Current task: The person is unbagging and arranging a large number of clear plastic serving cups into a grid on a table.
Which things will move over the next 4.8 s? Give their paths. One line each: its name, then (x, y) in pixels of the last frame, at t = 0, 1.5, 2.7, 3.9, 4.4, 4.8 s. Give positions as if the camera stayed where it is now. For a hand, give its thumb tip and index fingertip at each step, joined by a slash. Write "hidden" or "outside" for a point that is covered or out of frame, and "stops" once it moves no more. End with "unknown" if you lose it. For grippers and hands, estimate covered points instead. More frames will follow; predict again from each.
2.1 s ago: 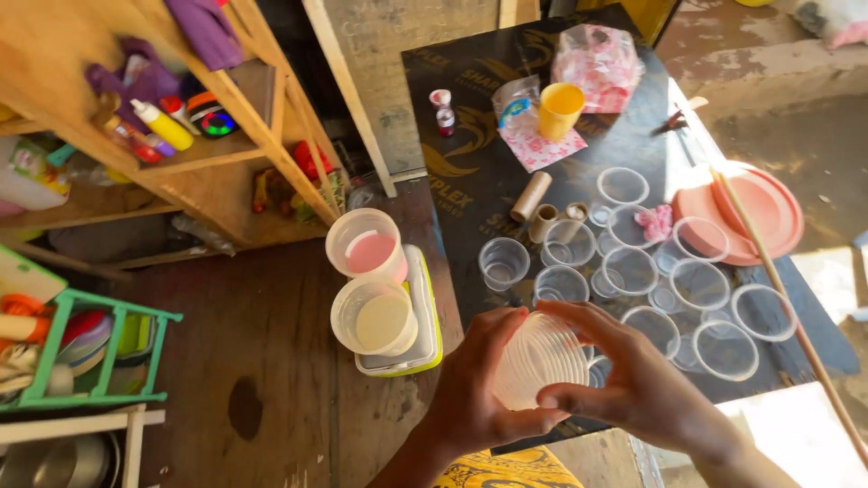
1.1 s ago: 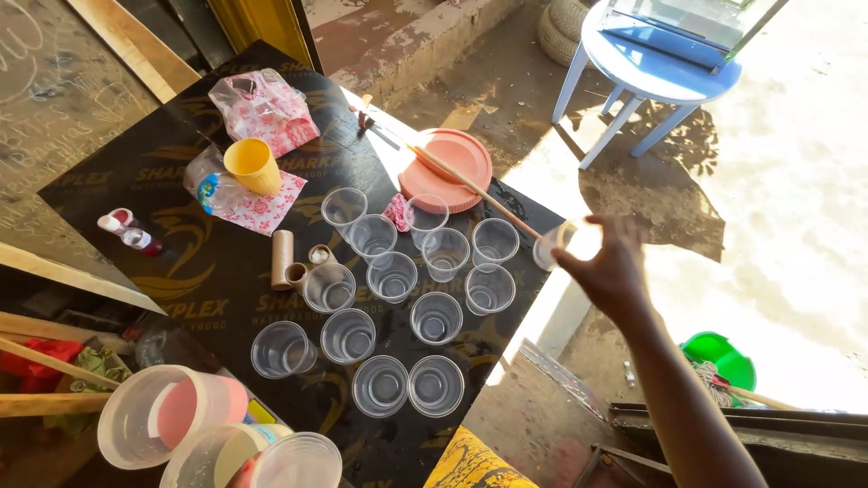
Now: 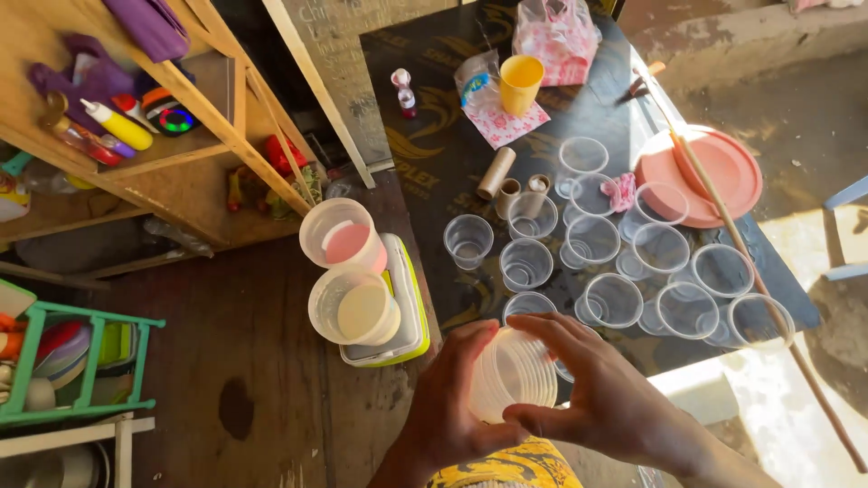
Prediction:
stack of clear plastic cups: (513, 377) (447, 357) (358, 347) (372, 350) (383, 349) (381, 344)
bunch of cardboard tubes: (510, 186) (510, 186) (510, 186) (491, 180) (493, 179) (467, 172)
left hand: (525, 423)/(493, 330) (472, 412)/(431, 320) (403, 368)/(327, 322) (403, 378)/(344, 317) (412, 378)/(358, 315) (420, 371)/(351, 314)
right hand: (509, 419)/(508, 323) (520, 237)/(527, 195) (510, 158)/(526, 117) (513, 172)/(516, 174) (510, 172)/(505, 174) (478, 157)/(474, 157)

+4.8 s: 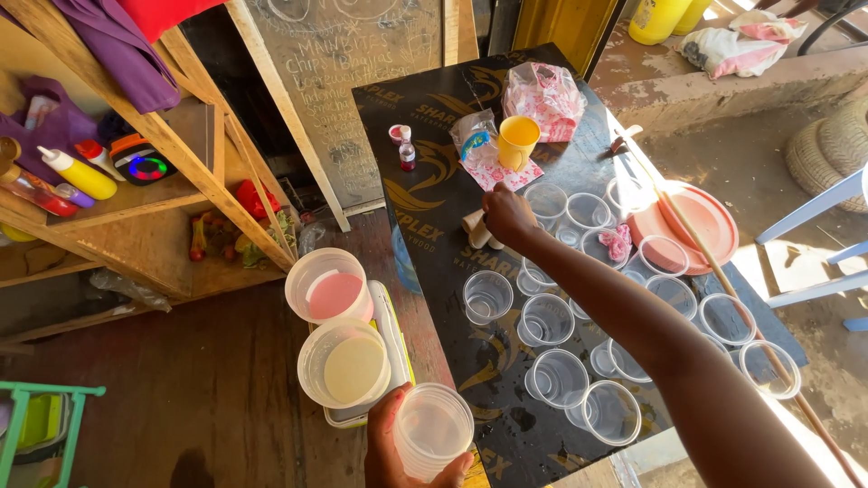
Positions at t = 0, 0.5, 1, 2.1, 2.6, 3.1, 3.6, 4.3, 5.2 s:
stack of clear plastic cups: (433, 427) (411, 432) (454, 381) (441, 398) (515, 401) (411, 421) (412, 423) (406, 404) (537, 336)
clear plastic cup: hidden hidden hidden hidden hidden (456, 230) (458, 250) stops
bunch of cardboard tubes: (481, 228) (476, 187) (486, 191) stops
left hand: (476, 455)/(400, 395) (456, 461)/(378, 400) (493, 421)/(431, 347) (479, 431)/(400, 355) (551, 447)/(484, 357) (452, 441)/(372, 385) (449, 451)/(379, 382) (445, 424)/(367, 367) (579, 352)/(503, 295)
right hand: (490, 212)/(485, 212) (487, 174)/(490, 170) (448, 432)/(433, 343) (458, 322)/(457, 268) (522, 444)/(494, 357) (449, 247)/(459, 197) (436, 265)/(450, 215) (538, 215)/(595, 163) (636, 310)/(680, 271)

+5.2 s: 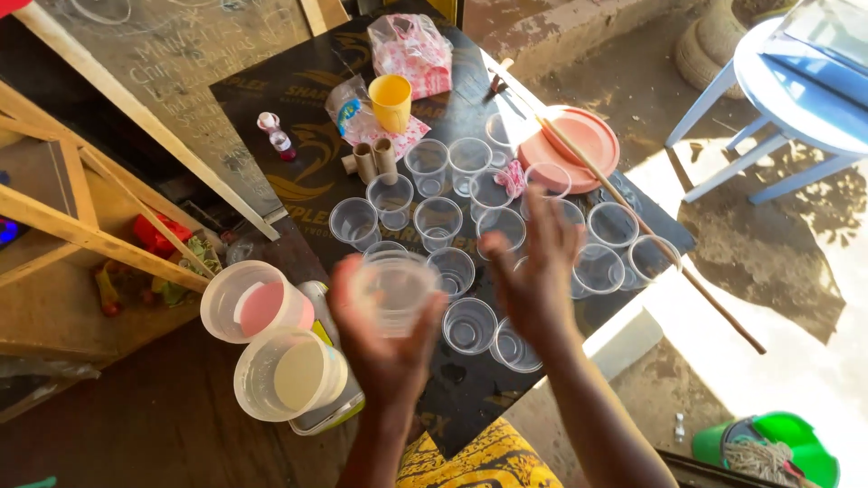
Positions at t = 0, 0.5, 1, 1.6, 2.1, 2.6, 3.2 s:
stack of clear plastic cups: (395, 294) (499, 346) (437, 322) (343, 382) (309, 403) (277, 423) (340, 371)
clear plastic cup: hidden hidden hidden (466, 101) (462, 126) stops
left hand: (438, 298)/(352, 263) (541, 374)/(493, 300) (470, 350)/(399, 275) (385, 386)/(293, 352) unknown
right hand: (487, 242)/(527, 192) (548, 217)/(580, 195) (426, 351)/(428, 265) (453, 113)/(490, 68) (435, 125)/(469, 96) (442, 108)/(476, 75) (532, 211)/(547, 186)

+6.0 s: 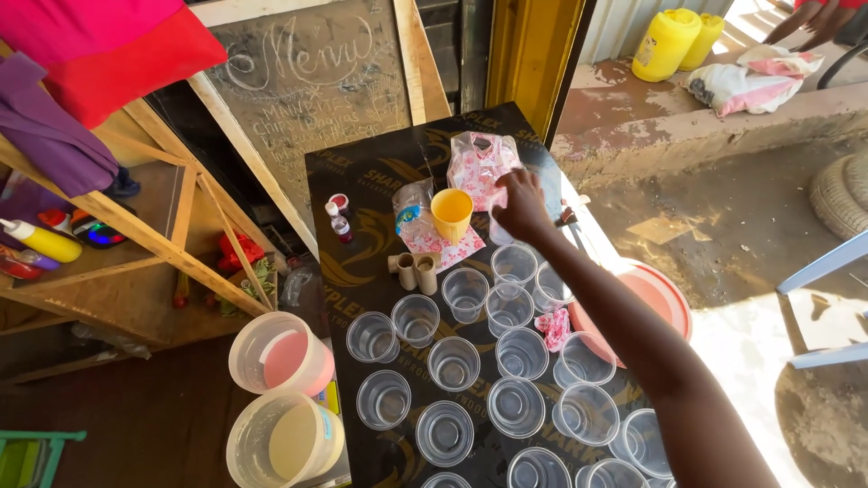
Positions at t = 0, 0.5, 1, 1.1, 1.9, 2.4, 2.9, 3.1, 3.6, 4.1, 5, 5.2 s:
yellow plastic mug: (452, 214) (453, 208) (297, 236) (266, 353) (240, 483) outside outside outside (308, 430) (291, 423) (303, 427) (276, 436)
clear plastic cup: (384, 400) (384, 400) (384, 400) (384, 400) (384, 400) (384, 400) (385, 400) outside outside outside outside outside
right hand: (494, 209)/(494, 189) (451, 226)/(456, 234) (324, 287)/(322, 345) (294, 404)/(268, 453) outside outside outside outside (302, 453)/(304, 461) (310, 426)/(307, 425) (291, 448)/(296, 453) (285, 423)/(287, 422)

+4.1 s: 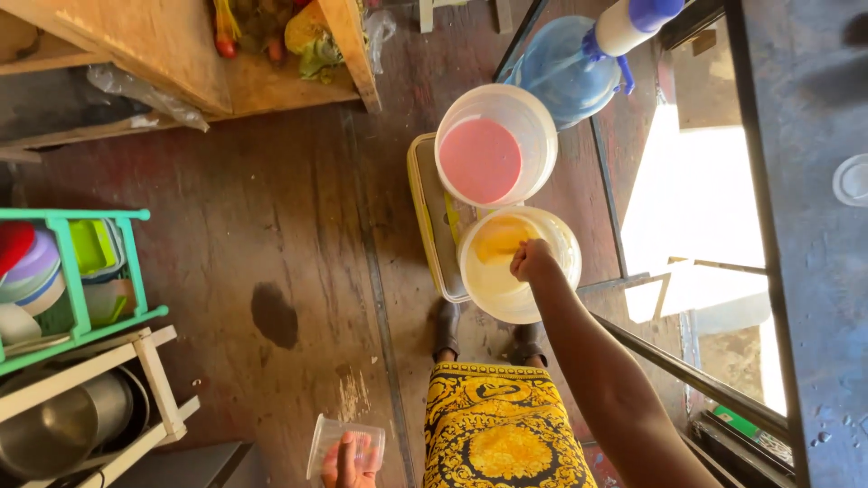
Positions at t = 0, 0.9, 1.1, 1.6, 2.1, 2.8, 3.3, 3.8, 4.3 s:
yellow plastic mug: (502, 240) (511, 245) (481, 252) (509, 243) (514, 248) (509, 265) (512, 252) (488, 241) (514, 246)
clear plastic cup: (346, 449) (376, 426) (378, 429) (373, 420) (380, 414) (387, 403) (384, 401) (382, 401) (399, 393)
left hand: (348, 439)/(340, 442) (378, 418)/(370, 418) (380, 421)/(369, 421) (380, 416)/(363, 416) (392, 411)/(368, 403) (405, 404)/(369, 387) (401, 404)/(367, 388) (400, 404)/(361, 384) (426, 400)/(380, 375)
right hand: (529, 246)/(523, 244) (498, 266)/(502, 272) (485, 237)/(491, 238) (497, 246)/(499, 257) (501, 274)/(505, 280) (523, 253)/(518, 261) (501, 270)/(513, 276) (511, 249)/(506, 244) (497, 253)/(493, 259)

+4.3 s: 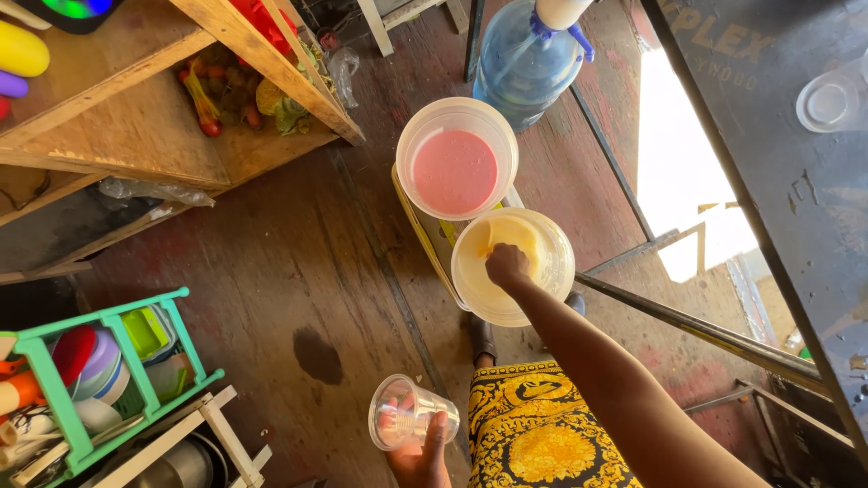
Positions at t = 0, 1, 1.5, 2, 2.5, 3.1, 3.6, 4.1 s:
yellow plastic mug: (509, 241) (502, 279) (504, 294) (503, 305) (500, 316) (612, 337) outside outside
clear plastic cup: (412, 416) (404, 457) (394, 454) (402, 452) (405, 455) (470, 434) (549, 481) outside
left hand: (438, 418)/(395, 402) (441, 470)/(388, 435) (431, 466)/(381, 435) (437, 466)/(387, 432) (441, 470)/(389, 433) (521, 467)/(431, 407) outside/(508, 444) outside/(500, 457)
right hand: (493, 252)/(492, 259) (524, 300)/(522, 313) (531, 312)/(533, 329) (530, 325)/(532, 340) (531, 337)/(532, 352) (698, 387)/(671, 399) outside outside

